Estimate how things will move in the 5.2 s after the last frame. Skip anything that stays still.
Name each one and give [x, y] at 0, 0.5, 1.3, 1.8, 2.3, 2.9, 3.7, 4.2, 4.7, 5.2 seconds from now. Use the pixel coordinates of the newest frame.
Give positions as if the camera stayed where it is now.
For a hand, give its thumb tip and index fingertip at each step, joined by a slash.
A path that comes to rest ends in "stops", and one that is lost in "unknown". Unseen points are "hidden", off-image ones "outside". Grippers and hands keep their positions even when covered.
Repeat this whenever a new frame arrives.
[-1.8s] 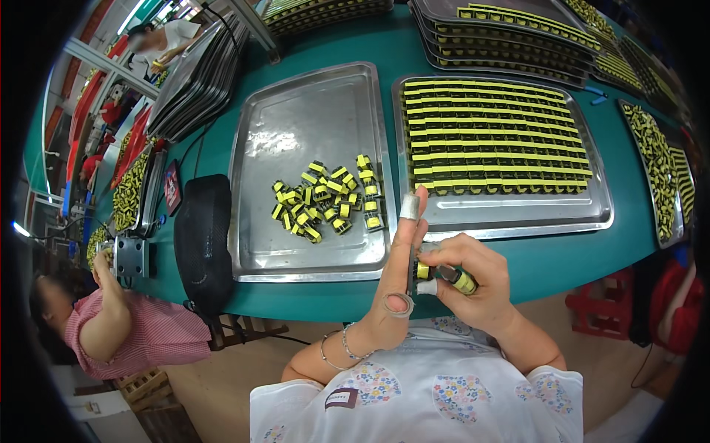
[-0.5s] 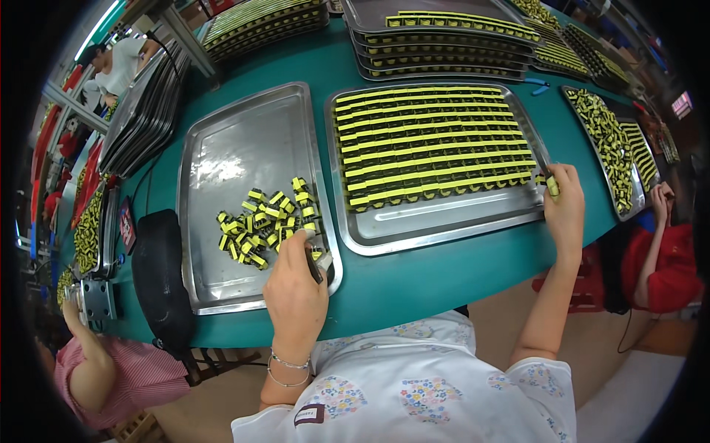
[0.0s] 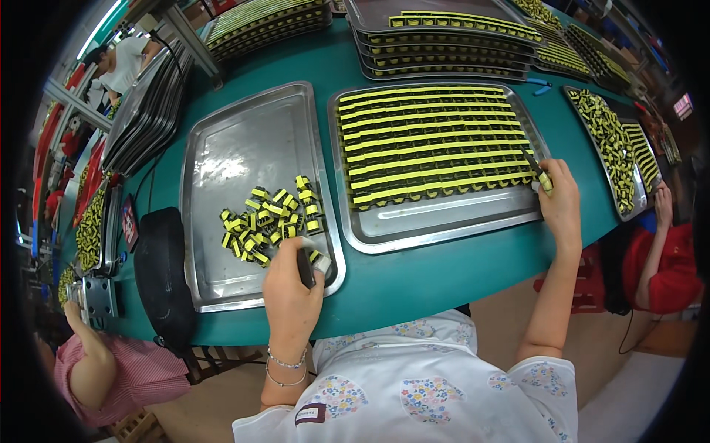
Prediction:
pliers with yellow-green handles: [540, 175] [477, 229] [414, 258] [411, 259] [410, 258] [413, 258] [422, 251] [420, 253] [389, 273] [399, 261]
dark square metal plate: [305, 268] [308, 269] [322, 278] [328, 283] [332, 282] [328, 279] [355, 281] [308, 263] [317, 266] [335, 266]
small yellow and black transformer: [314, 256] [335, 253] [355, 256] [357, 259] [359, 259] [358, 256] [388, 269] [369, 261] [347, 267] [355, 267]
left hand: [314, 270]/[304, 244] [336, 262]/[335, 231] [363, 272]/[343, 242] [367, 276]/[347, 247] [370, 275]/[350, 246] [367, 271]/[348, 243] [380, 276]/[374, 236] [255, 245]/[315, 198] [251, 266]/[321, 191] [312, 280]/[333, 201]
right hand: [544, 185]/[545, 167] [459, 237]/[468, 219] [409, 269]/[409, 247] [407, 267]/[412, 252] [407, 266]/[409, 252] [399, 266]/[413, 247] [396, 281]/[384, 254] [378, 273]/[375, 245] [365, 275]/[348, 251] [380, 272]/[365, 254]

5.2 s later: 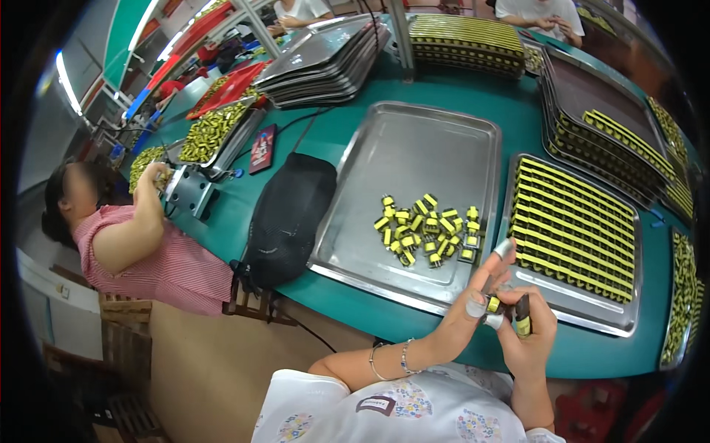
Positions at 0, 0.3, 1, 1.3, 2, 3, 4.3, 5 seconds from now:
pliers with yellow-green handles: [522, 316] [523, 317] [515, 325] [504, 334] [544, 313] [523, 317] [533, 314] [523, 312]
dark square metal plate: [486, 297] [490, 300] [485, 302] [484, 302] [466, 309] [463, 302] [458, 301] [457, 306]
left hand: [473, 299]/[501, 244] [467, 302]/[505, 247] [454, 291]/[508, 246] [455, 289]/[513, 259] [499, 322]/[500, 284] [490, 302]/[494, 280] [488, 295]/[493, 282] [488, 303]/[495, 293]
right hand: [502, 317]/[504, 298] [506, 319]/[504, 300] [490, 321]/[499, 305] [489, 328]/[497, 310] [504, 320]/[517, 301] [523, 323]/[530, 312] [533, 326]/[540, 310] [532, 324]/[542, 307]

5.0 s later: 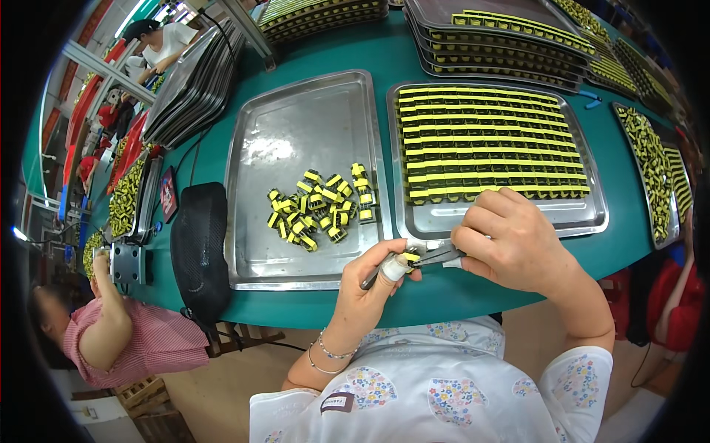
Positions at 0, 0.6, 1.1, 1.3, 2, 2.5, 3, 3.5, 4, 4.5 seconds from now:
pliers with yellow-green handles: [453, 254] [468, 255] [452, 258] [451, 259] [457, 251] [452, 275] [443, 276] [431, 278] [444, 270] [449, 278]
dark square metal plate: [372, 276] [361, 268] [366, 260] [367, 265] [365, 265] [379, 266] [358, 254] [374, 265] [384, 267] [398, 278]
small yellow and black transformer: [410, 258] [402, 249] [403, 247] [401, 247] [403, 246] [425, 253] [410, 265] [401, 265] [403, 266] [412, 273]
left hand: [402, 261]/[412, 245] [387, 244]/[409, 232] [389, 248]/[404, 232] [400, 258]/[397, 233] [403, 256]/[395, 232] [410, 262]/[412, 238] [294, 246]/[354, 207] [303, 272]/[378, 192] [342, 279]/[386, 192] [377, 311]/[400, 205]
right hand: [471, 262]/[470, 243] [456, 268]/[460, 247] [439, 268]/[448, 246] [447, 268]/[450, 247] [446, 267]/[448, 242] [430, 272]/[435, 240] [419, 279]/[413, 246] [424, 281]/[405, 251] [422, 279]/[414, 253] [419, 286]/[420, 264]

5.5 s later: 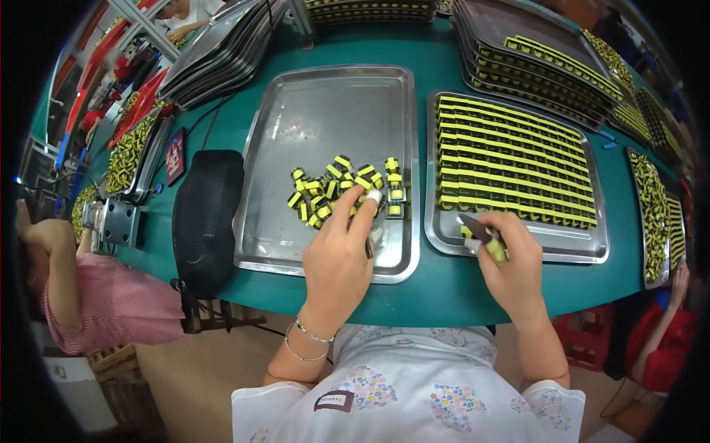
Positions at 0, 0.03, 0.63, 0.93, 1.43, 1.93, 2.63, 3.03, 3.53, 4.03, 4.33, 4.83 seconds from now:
pliers with yellow-green handles: [488, 239] [485, 236] [453, 220] [470, 219] [482, 253] [465, 258] [461, 268] [463, 266] [461, 269] [463, 268] [462, 269] [482, 262]
dark square metal plate: [368, 247] [371, 247] [370, 254] [376, 259] [373, 250] [380, 250] [389, 262] [386, 265] [383, 273] [382, 271] [384, 273] [387, 257]
small yellow and black transformer: [467, 231] [465, 228] [447, 219] stops
small yellow and black transformer: [367, 206] [369, 207] [386, 235] [389, 241] [408, 244] [417, 247] [425, 261] [423, 255] [422, 257] [421, 255] [422, 256] [426, 250]
left hand: [359, 238]/[371, 205] [357, 237]/[371, 207] [370, 249]/[384, 221] [377, 255]/[388, 228] [408, 260]/[412, 219] [410, 250]/[417, 227] [425, 266]/[426, 242] [428, 269]/[422, 240] [429, 274]/[415, 242] [428, 271]/[412, 239] [429, 272]/[414, 240] [429, 261]/[418, 228]
right hand: [484, 248]/[481, 226] [486, 240]/[484, 218] [461, 227]/[458, 210] [470, 224]/[472, 209] [476, 265]/[481, 241] [458, 268]/[469, 249] [469, 276]/[472, 262] [466, 273]/[471, 256] [459, 278]/[465, 265] [455, 278]/[464, 263] [457, 277]/[465, 264] [457, 271]/[465, 253]

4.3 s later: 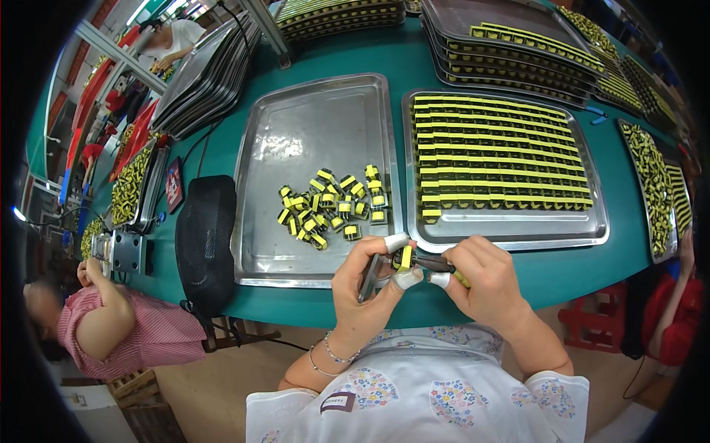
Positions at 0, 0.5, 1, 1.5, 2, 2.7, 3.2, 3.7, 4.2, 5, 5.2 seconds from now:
pliers with yellow-green handles: [449, 267] [466, 257] [461, 241] [445, 275] [451, 283] [458, 279] [462, 277] [435, 310] [435, 318] [480, 227] [460, 220]
dark square metal plate: [369, 278] [369, 263] [359, 263] [376, 266] [387, 273] [398, 277] [406, 271] hidden hidden [352, 266] [351, 268]
small yellow and black transformer: [405, 258] [406, 252] [433, 253] [408, 267] [409, 274] [413, 275] [422, 275] [417, 294] [415, 301] [460, 221] [449, 218]
left hand: [414, 272]/[396, 243] [409, 262]/[398, 231] [362, 242]/[379, 228] [306, 261]/[387, 195] [330, 292]/[394, 190] [366, 278]/[413, 195] [394, 289]/[407, 205] [382, 254]/[425, 218] [401, 264]/[432, 242] [341, 260]/[355, 233] [340, 264]/[355, 236]
right hand: [445, 275]/[451, 261] [441, 269]/[449, 251] [440, 256]/[424, 242] [410, 280]/[412, 251] [429, 284]/[415, 265] [419, 287]/[422, 270] [426, 289]/[425, 271] [431, 289]/[409, 280] [425, 297]/[409, 285] [478, 233]/[473, 209] [465, 231]/[458, 211]

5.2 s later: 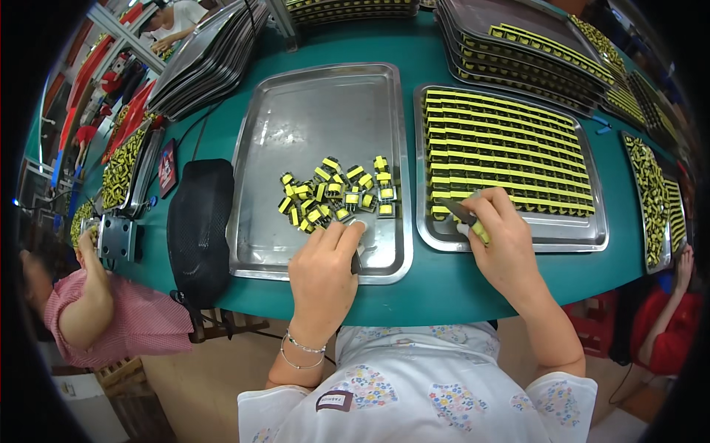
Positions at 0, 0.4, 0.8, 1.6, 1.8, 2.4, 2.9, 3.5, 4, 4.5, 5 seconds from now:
pliers with yellow-green handles: [469, 219] [468, 217] [473, 270] [450, 280] [457, 272] [466, 264] [464, 267] [453, 268] [457, 262] [470, 255] [463, 238]
dark square metal plate: [355, 262] [356, 260] [346, 262] [370, 260] [365, 255] [368, 255] [368, 259] [373, 267] stops
small yellow and black transformer: hidden hidden [350, 239] [410, 257] [411, 248] [412, 250] [407, 249] [408, 250] [408, 248] [411, 248] [437, 253]
left hand: [342, 258]/[360, 230] [343, 254]/[360, 227] [338, 261]/[352, 229] [404, 266]/[411, 234] [397, 252]/[408, 229] [411, 260]/[409, 228] [415, 267]/[399, 233] [418, 269]/[399, 238] [421, 264]/[399, 235] [420, 262]/[402, 232] [405, 242]/[409, 220]
right hand: [473, 230]/[468, 210] [469, 223]/[470, 206] [459, 283]/[456, 264] [452, 290]/[448, 267] [454, 283]/[455, 260] [453, 277]/[463, 251] [451, 279]/[461, 256] [452, 279]/[459, 262] [449, 272]/[460, 253] [450, 268]/[461, 252] [448, 257]/[427, 240]

